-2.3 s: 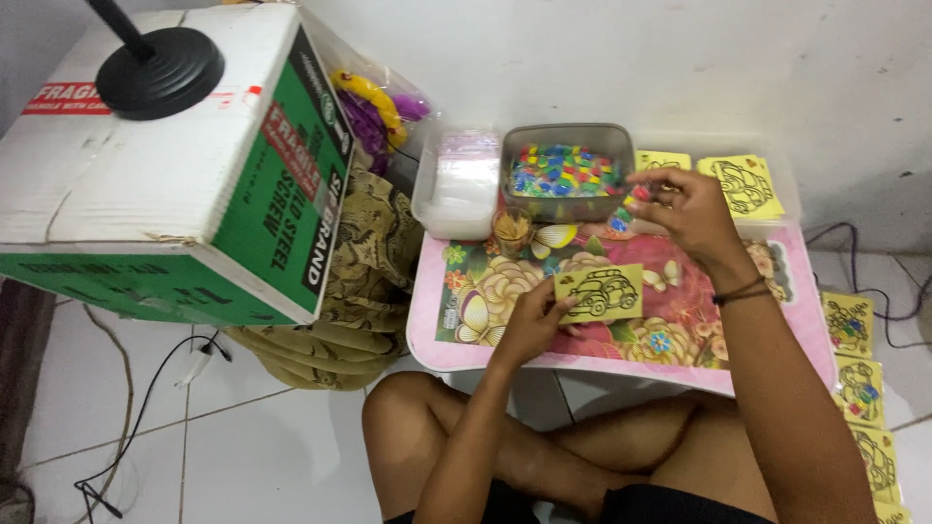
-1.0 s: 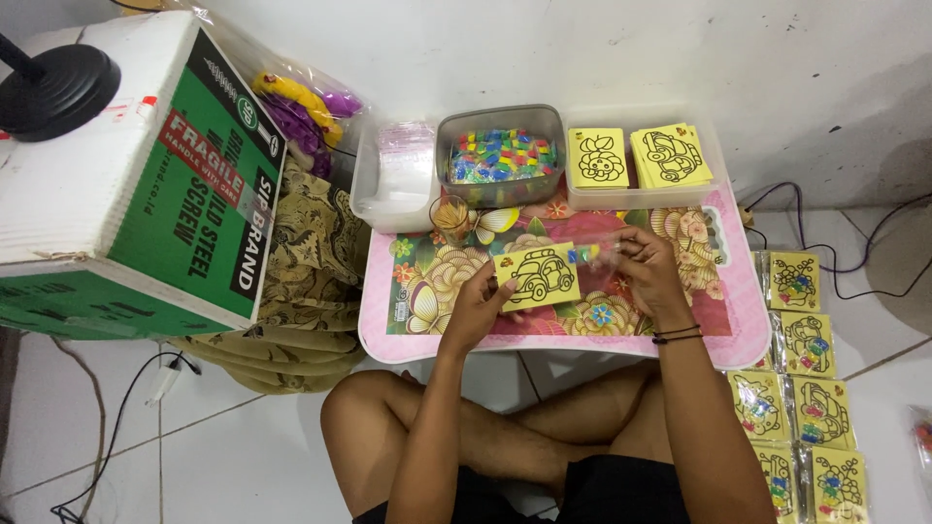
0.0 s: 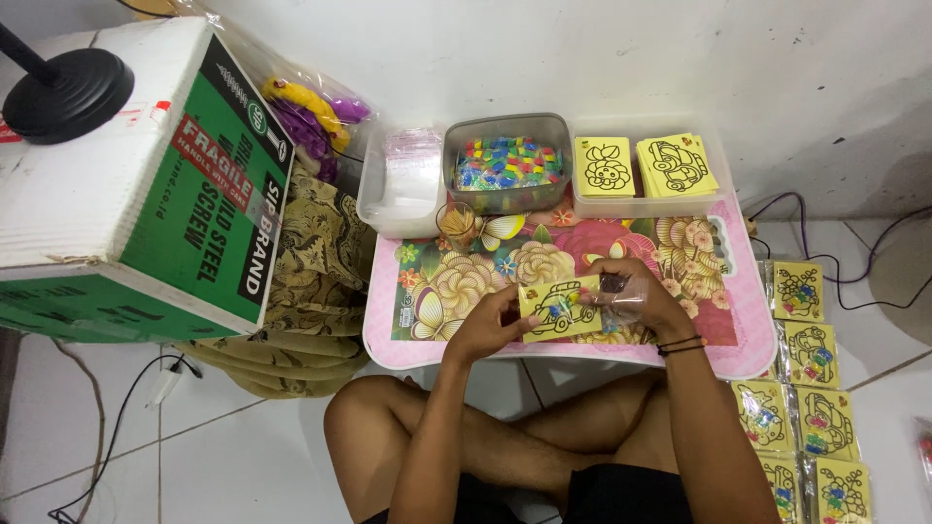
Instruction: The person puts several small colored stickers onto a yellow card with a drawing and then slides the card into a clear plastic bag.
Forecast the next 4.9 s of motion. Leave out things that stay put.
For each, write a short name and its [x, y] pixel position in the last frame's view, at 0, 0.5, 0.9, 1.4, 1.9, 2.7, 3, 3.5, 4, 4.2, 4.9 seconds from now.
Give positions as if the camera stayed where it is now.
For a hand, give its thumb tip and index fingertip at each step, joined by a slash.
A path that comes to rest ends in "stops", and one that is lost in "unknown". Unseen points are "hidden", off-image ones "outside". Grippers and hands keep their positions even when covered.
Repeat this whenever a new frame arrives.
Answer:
yellow card with car drawing: [561, 309] [552, 312] [555, 311] [557, 312] [557, 316] [556, 306] [556, 306] [553, 307] [523, 271] [520, 273] [510, 284]
clear plastic bag: [580, 307] [571, 310] [574, 310] [576, 310] [576, 313] [575, 305] [575, 304] [572, 304] [539, 266] [535, 268] [517, 283]
small packet of colored pieces: [585, 297] [552, 299] [548, 297] [544, 298] [544, 297] [543, 286] [537, 284] [535, 285] [494, 258] [496, 260] [477, 266]
left hand: [542, 320]/[542, 304] [530, 302]/[527, 309] [535, 305]/[529, 313] [530, 309]/[525, 316] [532, 306]/[524, 318] [530, 299]/[531, 311] [527, 298]/[526, 309] [527, 299]/[521, 312] [491, 265]/[508, 271] [489, 267]/[505, 275] [485, 268]/[500, 273]
right hand: [575, 302]/[576, 285] [572, 291]/[575, 303] [572, 299]/[577, 296] [574, 299]/[577, 296] [567, 299]/[572, 296] [561, 290]/[579, 292] [559, 282]/[578, 290] [562, 283]/[583, 291] [608, 246]/[600, 259] [631, 230]/[635, 223] [460, 240]/[458, 240]

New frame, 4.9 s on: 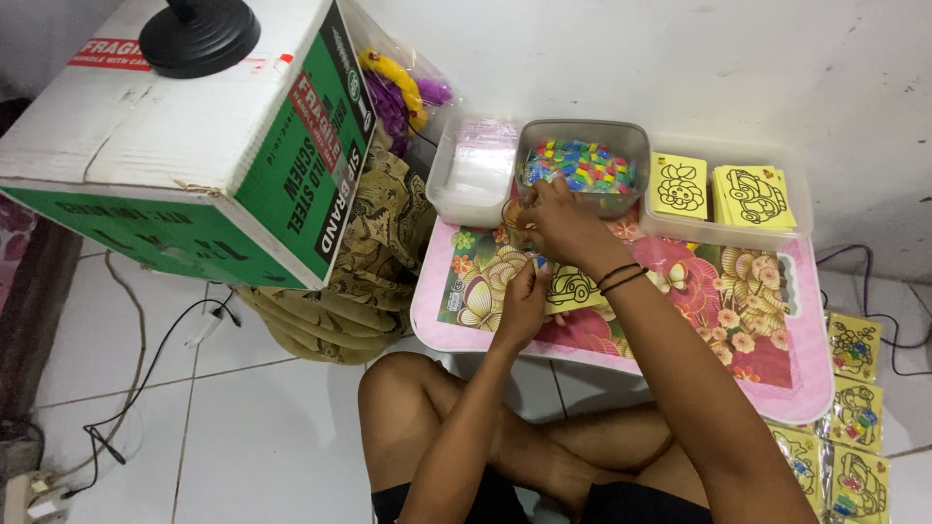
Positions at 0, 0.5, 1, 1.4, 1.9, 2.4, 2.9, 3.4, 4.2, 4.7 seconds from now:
yellow card with car drawing: [572, 287] [584, 281] [583, 284] [586, 285] [594, 292] [600, 296] [600, 301] [607, 305] [601, 295] [620, 301]
clear plastic bag: [580, 287] [597, 282] [602, 281] [606, 284] [615, 292] [622, 298] stops
small packet of colored pieces: [542, 263] [559, 261] [566, 263] [564, 264] [573, 268] [579, 273] [581, 277] [596, 284] [586, 284] [603, 312]
thin wooden stick: hidden [542, 224] [698, 269] [679, 284] [662, 289] hidden hidden hidden hidden hidden
left hand: [551, 267]/[564, 274] [552, 266]/[564, 279] [555, 266]/[567, 279] [556, 268]/[568, 281] [567, 272]/[575, 287] [571, 279]/[581, 290] [567, 279]/[575, 285] [597, 309]/[597, 286] [585, 296]/[583, 280] [607, 313]/[591, 323]
right hand: [526, 235]/[523, 235] [544, 225]/[543, 220] [705, 273]/[709, 269] [688, 281]/[693, 281] [671, 295]/[669, 289] [642, 309]/[649, 297] [638, 313]/[648, 299] [625, 330]/[632, 317] [703, 283]/[660, 274] [655, 303]/[740, 252]

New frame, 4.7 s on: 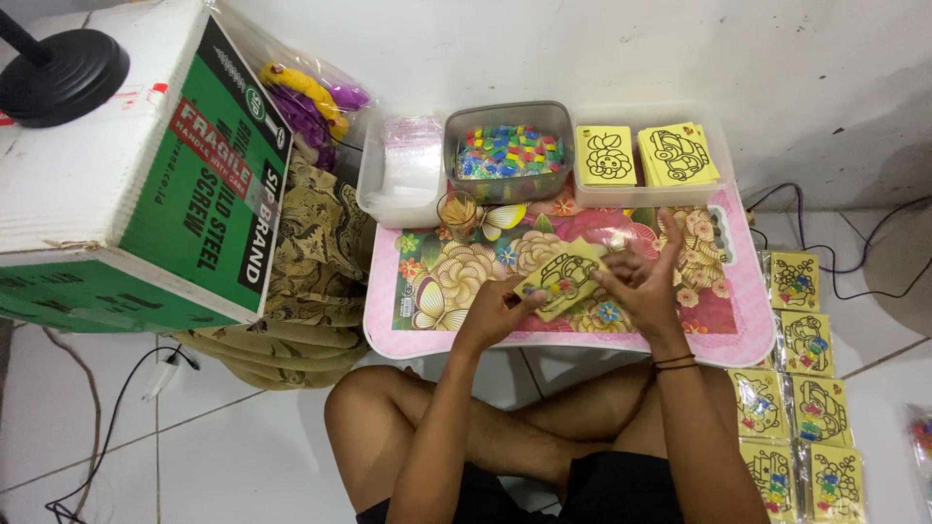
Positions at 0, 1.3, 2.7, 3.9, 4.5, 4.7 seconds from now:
yellow card with car drawing: [562, 279] [568, 302] [561, 300] [683, 291] [861, 390] [811, 395]
clear plastic bag: [568, 278] [568, 302] [561, 300] [683, 291] [861, 390] [811, 395]
small packet of colored pieces: [548, 293] [569, 316] [564, 315] [679, 306] [834, 411] [794, 418]
left hand: [549, 294]/[537, 306] [536, 293]/[530, 251] [529, 284]/[519, 251] [527, 279]/[526, 263] stops
right hand: [597, 275]/[666, 212] [584, 275]/[583, 262] [585, 288]/[596, 238] [689, 281]/[703, 260] [869, 391]/outside [809, 390]/[852, 373]

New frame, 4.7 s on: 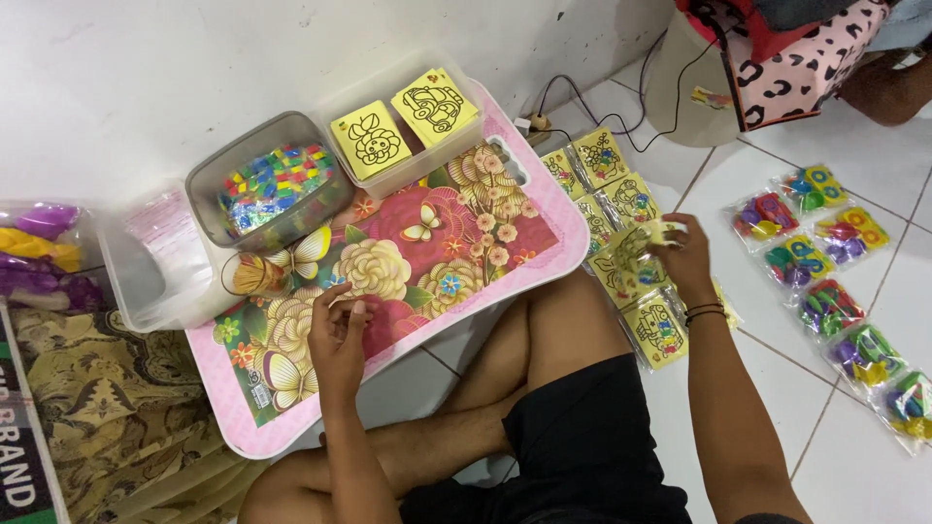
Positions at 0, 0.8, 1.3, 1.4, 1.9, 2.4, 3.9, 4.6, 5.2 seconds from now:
yellow card with car drawing: [641, 253] [663, 246] stops
clear plastic bag: [641, 253] [663, 246] stops
small packet of colored pieces: [647, 272] hidden hidden hidden hidden hidden [667, 260] stops
clear plastic bag: hidden hidden hidden hidden hidden hidden [348, 288] [382, 300] [380, 295]
left hand: [356, 306]/[348, 287] [358, 302]/[351, 284] [358, 300]/[352, 283] [358, 300]/[352, 282] [352, 306]/[349, 292] [353, 311]/[351, 294] [324, 301]/[339, 297] [363, 305]/[370, 308] [369, 309]/[369, 305]
right hand: [643, 246]/[663, 215] [673, 245]/[675, 220] [661, 252]/[655, 235] [662, 238]/[656, 224] [489, 109]/[483, 97] [198, 300]/[168, 290] [407, 284]/[381, 281] [391, 279]/[375, 228] [391, 271]/[382, 253]

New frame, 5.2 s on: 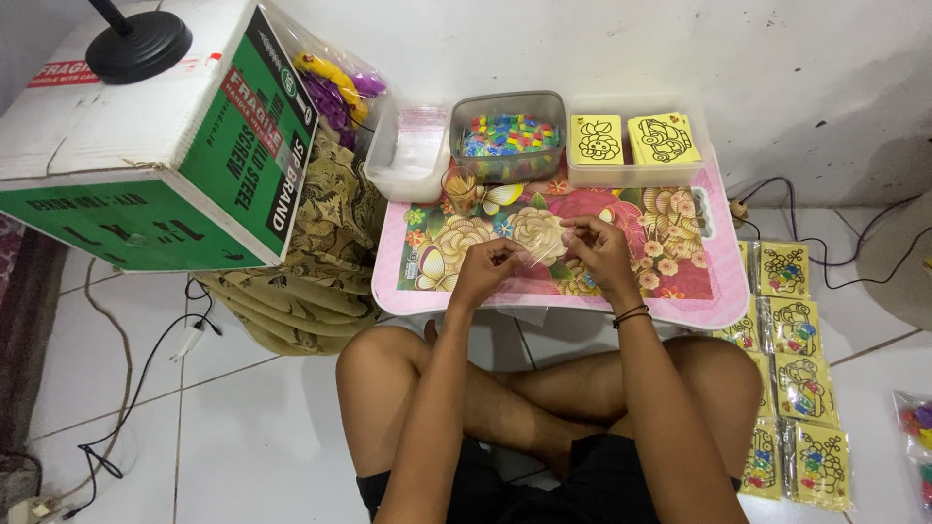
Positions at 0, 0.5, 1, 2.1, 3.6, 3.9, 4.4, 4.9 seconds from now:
right hand: [561, 238]/[563, 221] [571, 223]/[573, 230] [573, 220]/[569, 234] [572, 220]/[564, 231] [568, 222]/[559, 238] [581, 213]/[561, 229] [636, 172]/[638, 181] [640, 159]/[661, 146]

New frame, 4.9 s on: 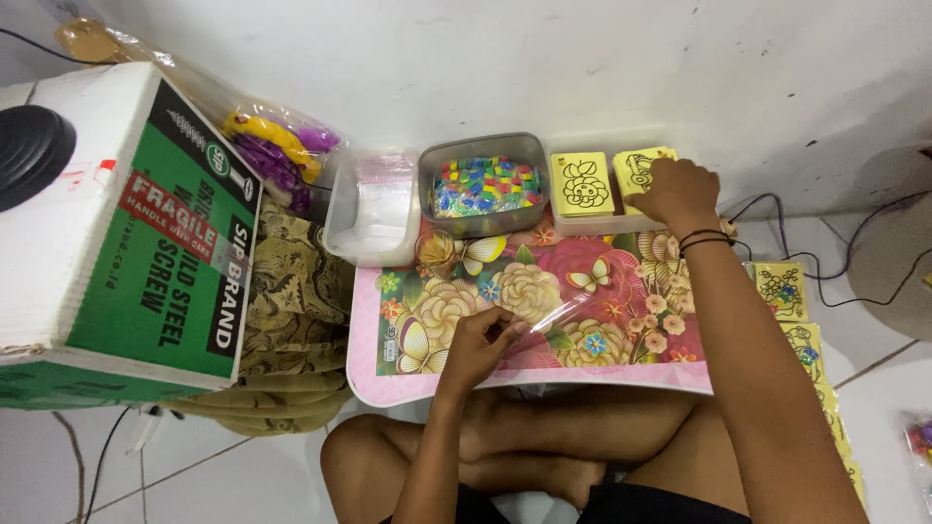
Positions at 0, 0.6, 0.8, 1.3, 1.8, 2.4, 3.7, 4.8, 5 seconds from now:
clear plastic bag: [550, 319] [541, 330] [543, 329] [540, 325] [539, 331] [536, 335] [535, 340] [530, 351] [528, 354]
yellow card with car drawing: [645, 172] [648, 167] [642, 170] [626, 221] [602, 269] [593, 288] [572, 306] [534, 345] [530, 349]
right hand: [630, 201]/[651, 183] [627, 193]/[646, 185] [646, 180]/[653, 181] [662, 240]/[659, 231] [622, 291]/[654, 270] [618, 300]/[640, 273] [605, 304]/[614, 277] [559, 329]/[558, 311] [557, 332]/[557, 320]

